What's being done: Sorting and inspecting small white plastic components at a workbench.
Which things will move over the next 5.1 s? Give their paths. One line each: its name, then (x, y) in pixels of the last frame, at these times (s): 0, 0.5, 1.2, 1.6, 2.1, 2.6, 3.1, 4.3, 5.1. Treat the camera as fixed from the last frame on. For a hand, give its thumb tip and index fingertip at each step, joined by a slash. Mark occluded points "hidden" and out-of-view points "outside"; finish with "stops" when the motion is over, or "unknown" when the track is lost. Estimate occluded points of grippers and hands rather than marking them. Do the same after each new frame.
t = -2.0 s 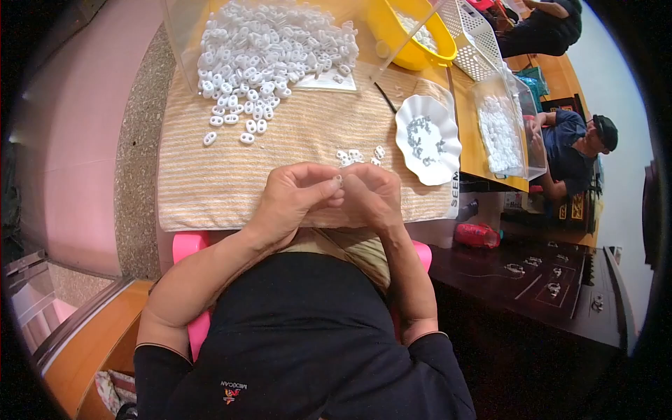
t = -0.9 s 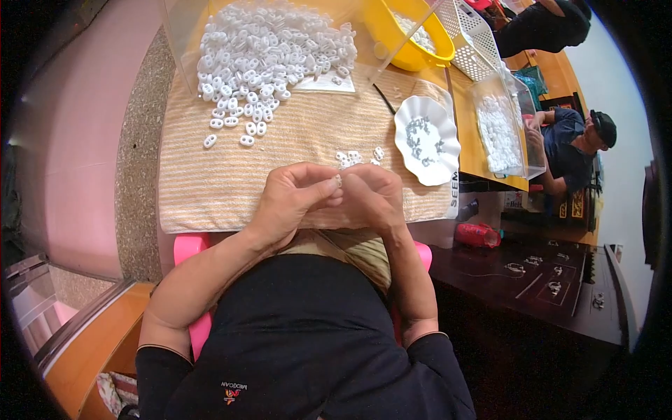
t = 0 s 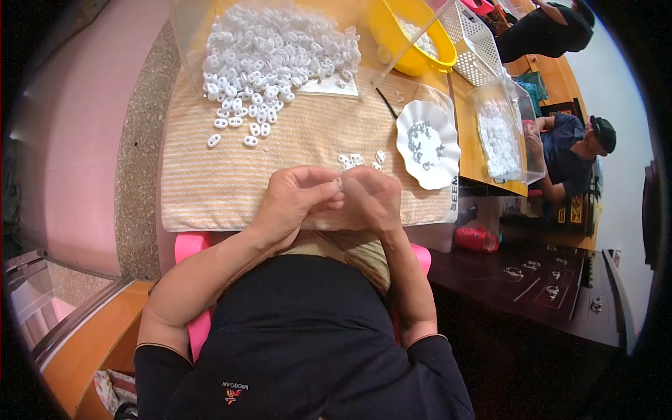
small white plastic insert: (339, 184) (339, 179) (336, 174) (335, 173) (334, 172) (332, 171) (331, 170) (327, 165) (327, 167)
white oval two-hole plastic shell: (340, 83) (340, 83) (344, 92) (346, 90) (348, 88) (345, 92) (350, 117) (354, 145) (340, 160)
right hand: (346, 182)/(342, 181) (365, 164)/(361, 163) (348, 98)/(348, 94) (347, 99)/(344, 97) (345, 91)/(351, 83) (344, 93)/(348, 90) (351, 122)/(355, 122) (349, 155)/(351, 138) (340, 172)/(338, 151)

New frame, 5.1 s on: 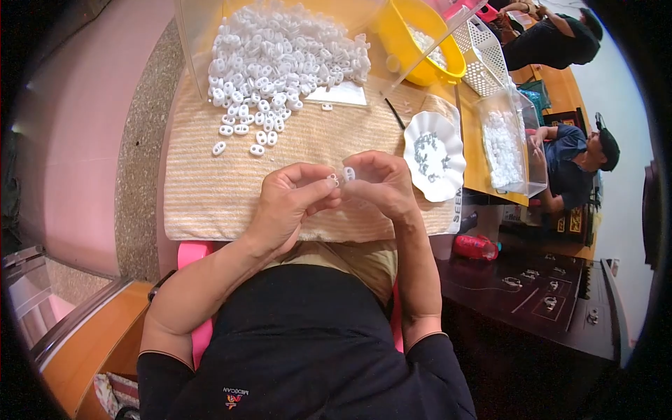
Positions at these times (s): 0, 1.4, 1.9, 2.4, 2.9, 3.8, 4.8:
white oval two-hole plastic shell: (349, 174) (345, 183) (346, 182) (348, 187) (349, 196) hidden hidden
left hand: (329, 181)/(331, 175) (335, 184)/(334, 181) (335, 183)/(336, 180) (339, 187)/(334, 187) (340, 196)/(333, 197) (339, 187)/(340, 184) (333, 181)/(333, 179)
right hand: (347, 183)/(345, 163) (343, 192)/(338, 173) (344, 195)/(342, 178) (345, 201)/(343, 182) (342, 212)/(343, 191) (393, 158)/(396, 150) (339, 116)/(338, 106)

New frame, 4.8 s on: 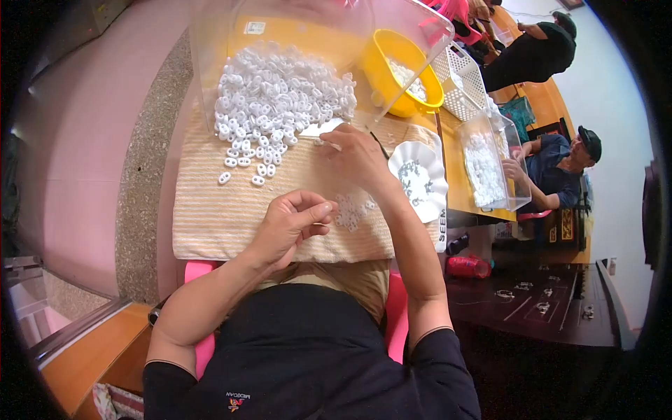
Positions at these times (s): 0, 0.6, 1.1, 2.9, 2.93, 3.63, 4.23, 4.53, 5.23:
small white plastic insert: (318, 143) hidden hidden hidden hidden (324, 201) stops
left hand: (324, 207)/(324, 205) (324, 205)/(323, 203) (322, 204)/(321, 201) (306, 190)/(315, 188) (307, 191)/(315, 189) (318, 199)/(322, 198) (320, 205)/(321, 197) stops
right hand: (328, 149)/(327, 139) (319, 152)/(321, 147) (317, 150)/(318, 148) (319, 195)/(318, 185) (319, 195)/(318, 185) (417, 180)/(418, 174) (414, 179)/(413, 173) (412, 182)/(411, 177) (416, 186)/(417, 183)

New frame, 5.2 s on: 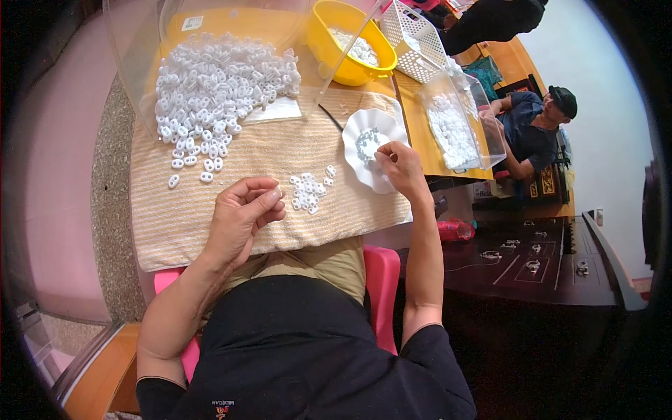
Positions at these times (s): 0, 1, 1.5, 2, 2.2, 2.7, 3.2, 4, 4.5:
small white plastic insert: (281, 191) (296, 209) (292, 214) (289, 213) (286, 212) hidden hidden (293, 213) (293, 211)
tiny metal spring: (376, 155) (297, 202) hidden hidden hidden hidden hidden hidden hidden
left hand: (274, 193)/(275, 184) (291, 204)/(296, 209) (289, 205)/(289, 208) (287, 206)/(284, 207) (285, 204)/(282, 206) (278, 195)/(279, 200) (287, 203)/(287, 208) (289, 204)/(289, 205) (289, 205)/(291, 203)
right hand: (379, 157)/(381, 154) (304, 205)/(302, 202) (296, 204)/(292, 202) (294, 199)/(292, 206) (294, 199)/(288, 201) (334, 177)/(333, 173) (373, 163)/(372, 158) (299, 199)/(292, 200) (300, 198)/(295, 202)

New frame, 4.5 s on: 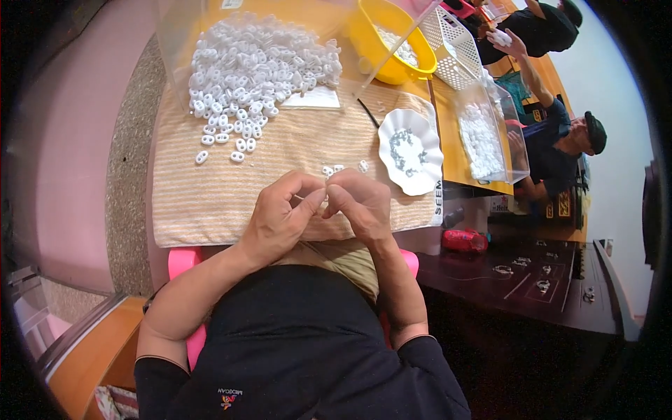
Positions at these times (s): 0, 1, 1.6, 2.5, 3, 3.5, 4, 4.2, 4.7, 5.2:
small white plastic insert: (324, 201) (319, 186) (319, 186) (319, 188) (319, 188) (319, 187) (316, 182) stops
left hand: (321, 194)/(322, 192) (316, 189)/(320, 180) (316, 189)/(318, 182) (318, 193)/(320, 184) (321, 196)/(323, 187) (319, 192)/(321, 185) (312, 184)/(315, 178) stops
right hand: (333, 188)/(327, 191) (329, 187)/(326, 183) (328, 189)/(325, 186) (326, 189)/(323, 190) (328, 190)/(327, 194) (328, 187)/(323, 189) (331, 184)/(325, 175) (336, 170)/(329, 161) (322, 109)/(324, 96) (315, 103)/(313, 93)

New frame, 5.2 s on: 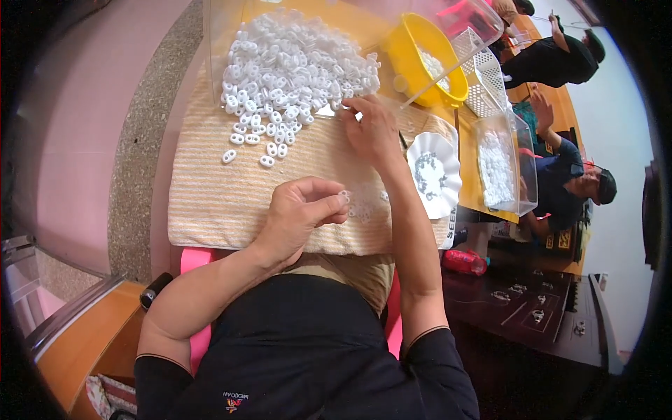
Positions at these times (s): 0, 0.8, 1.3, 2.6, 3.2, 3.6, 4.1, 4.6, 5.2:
white oval two-hole plastic shell: hidden (349, 118) hidden (367, 159) (366, 167) (369, 172) (355, 188) stops
right hand: (350, 115)/(348, 105) (335, 118)/(341, 107) (354, 126)/(355, 123) (365, 168)/(363, 150) (364, 174)/(361, 159) (367, 176)/(366, 160) (355, 199)/(353, 175) (354, 202)/(353, 180) (354, 204)/(350, 184)

